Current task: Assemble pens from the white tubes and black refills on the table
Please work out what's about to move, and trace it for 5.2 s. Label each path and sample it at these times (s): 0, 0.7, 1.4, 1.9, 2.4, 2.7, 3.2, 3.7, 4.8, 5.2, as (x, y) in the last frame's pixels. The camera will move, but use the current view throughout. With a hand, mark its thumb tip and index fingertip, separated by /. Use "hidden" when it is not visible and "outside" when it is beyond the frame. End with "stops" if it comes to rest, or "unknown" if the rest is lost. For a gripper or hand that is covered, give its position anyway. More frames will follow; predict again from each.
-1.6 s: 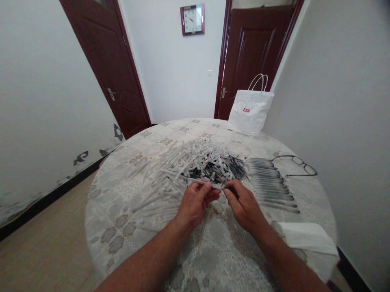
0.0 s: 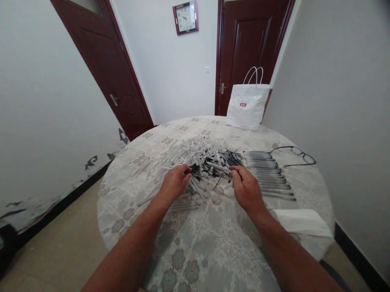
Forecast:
white pen tube: (218, 167) (218, 168) (217, 168) (219, 168) (212, 176) (209, 176) (207, 177) (204, 177) (205, 182) (210, 182)
translucent pen cap: hidden hidden hidden (207, 166) (190, 172) (190, 174) (189, 176) (189, 175) (190, 177) (197, 180)
left hand: (190, 175)/(192, 173) (198, 169)/(197, 169) (202, 174)/(204, 170) (209, 174)/(210, 173) (189, 174)/(193, 171) (190, 175)/(190, 175) (191, 175)/(192, 175) (191, 175)/(192, 176) (192, 176)/(193, 178) (197, 181)/(199, 181)
right hand: (234, 172)/(229, 169) (235, 172)/(228, 169) (234, 172)/(227, 169) (235, 172)/(229, 169) (232, 177)/(226, 175) (226, 179)/(221, 176) (225, 180)/(221, 177) (222, 182)/(217, 178) (217, 185)/(215, 187) (227, 186)/(224, 186)

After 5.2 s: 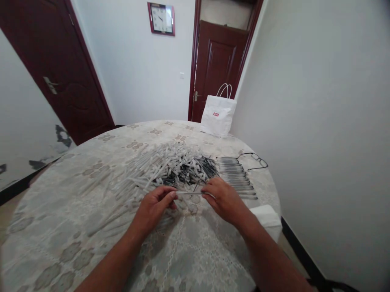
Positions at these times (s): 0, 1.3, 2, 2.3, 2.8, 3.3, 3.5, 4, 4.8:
white pen tube: (189, 193) (232, 170) hidden hidden hidden hidden hidden hidden hidden
white pen tube: hidden hidden hidden (184, 202) (187, 198) (190, 185) (177, 196) (159, 186) (160, 186)
black pen refill: (195, 189) (195, 189) (195, 189) (195, 189) (195, 189) (195, 189) (195, 190) (194, 193) (185, 188)
left hand: (175, 194)/(176, 193) (182, 207)/(185, 207) (176, 200)/(178, 198) (175, 198)/(177, 197) (177, 199)/(179, 199) (179, 198)/(182, 198) (178, 194)/(181, 195) (167, 185)/(168, 186) (163, 183)/(163, 184)
right hand: (205, 195)/(203, 195) (239, 171)/(238, 170) (197, 197)/(201, 196) (189, 208)/(195, 206) (197, 202)/(200, 203) (200, 189)/(201, 192) (187, 199)/(189, 200) (199, 191)/(196, 191) (193, 193)/(189, 188)

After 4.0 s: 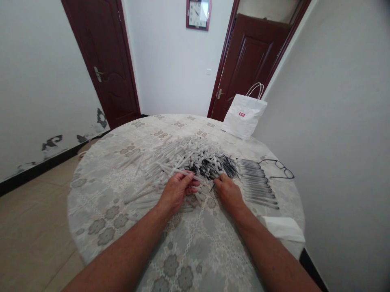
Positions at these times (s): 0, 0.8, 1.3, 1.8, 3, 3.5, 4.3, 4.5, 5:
white pen tube: (186, 174) (187, 173) (188, 174) (179, 170) (181, 171) stops
black pen refill: (213, 187) (207, 180) (204, 182) hidden hidden hidden hidden hidden hidden
left hand: (194, 174)/(193, 175) (191, 171)/(189, 172) (193, 173)/(191, 174) (186, 170)/(184, 171) (187, 169)/(187, 174) stops
right hand: (218, 186)/(215, 185) (214, 186)/(210, 181) (213, 188)/(209, 184) (220, 184)/(218, 177) (220, 184)/(216, 180) (222, 181)/(218, 178) (227, 187)/(224, 186) (226, 187)/(226, 187) (224, 190)/(224, 189)

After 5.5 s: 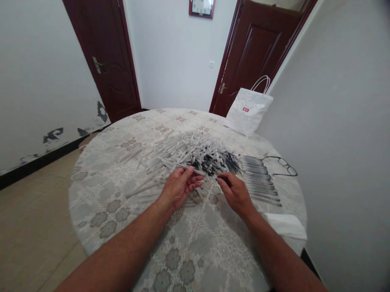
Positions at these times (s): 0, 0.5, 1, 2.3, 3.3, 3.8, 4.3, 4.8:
white pen tube: (190, 170) (199, 176) stops
small black pen plug: (218, 177) (217, 182) (218, 184) stops
left hand: (195, 168)/(193, 171) (204, 176)/(201, 175) (206, 178)/(202, 176) (210, 181)/(207, 179) stops
right hand: (219, 180)/(217, 178) (219, 183)/(215, 178) (221, 185)/(218, 182) (222, 187)/(221, 187) (222, 187)/(220, 186) (223, 184)/(220, 193) stops

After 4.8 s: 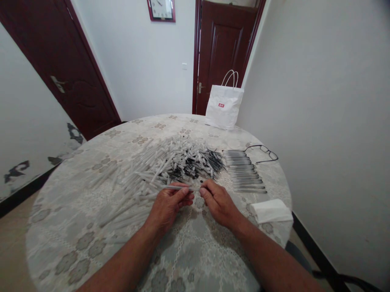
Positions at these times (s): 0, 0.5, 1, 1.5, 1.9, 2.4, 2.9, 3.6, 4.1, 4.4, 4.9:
white pen tube: (176, 187) (176, 187) (176, 188) (177, 188) (177, 189) (176, 188) (176, 188) (183, 190) (193, 185) (212, 163) (229, 156)
left hand: (188, 188)/(187, 188) (189, 188)/(187, 188) (188, 189)/(187, 188) (187, 189)/(186, 188) (188, 189)/(187, 189) (188, 190)/(187, 189) (187, 189)/(187, 189) (188, 190)/(187, 190) (181, 184)/(181, 185) (189, 186)/(188, 185) (216, 181)/(214, 174)
right hand: (202, 190)/(202, 196) (202, 190)/(202, 196) (203, 188)/(205, 199) (203, 189)/(204, 199) (204, 188)/(204, 202) (204, 187)/(205, 200) (203, 187)/(204, 203) (200, 196)/(198, 195) (207, 191)/(205, 192) (220, 175)/(218, 174) (229, 168)/(229, 166)

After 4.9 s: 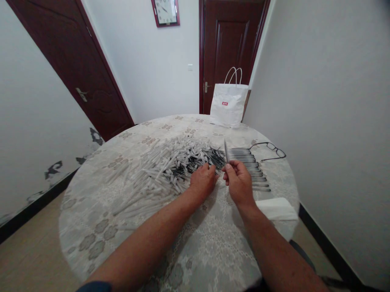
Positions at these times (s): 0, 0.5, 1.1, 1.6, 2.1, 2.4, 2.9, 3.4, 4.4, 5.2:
white pen tube: (227, 153) (217, 157) (192, 177) (188, 181) (190, 182) (189, 180) (193, 190) (245, 166) (237, 162) hidden
translucent pen cap: hidden (202, 175) (169, 172) (172, 175) (177, 176) (177, 176) hidden hidden hidden hidden
left hand: (217, 178)/(215, 172) (202, 180)/(205, 173) (173, 174)/(170, 171) (173, 174)/(174, 175) (177, 175)/(178, 175) (179, 174)/(180, 175) (189, 181)/(191, 181) (205, 203)/(207, 205) (205, 204)/(207, 206) (200, 198)/(201, 200)
right hand: (227, 165)/(227, 164) (221, 168)/(221, 167) (202, 188)/(202, 188) (201, 190)/(201, 190) (202, 188)/(200, 185) (202, 189)/(201, 191) (200, 193)/(197, 193) (254, 170)/(254, 170) (242, 165)/(241, 165) (222, 173)/(221, 169)

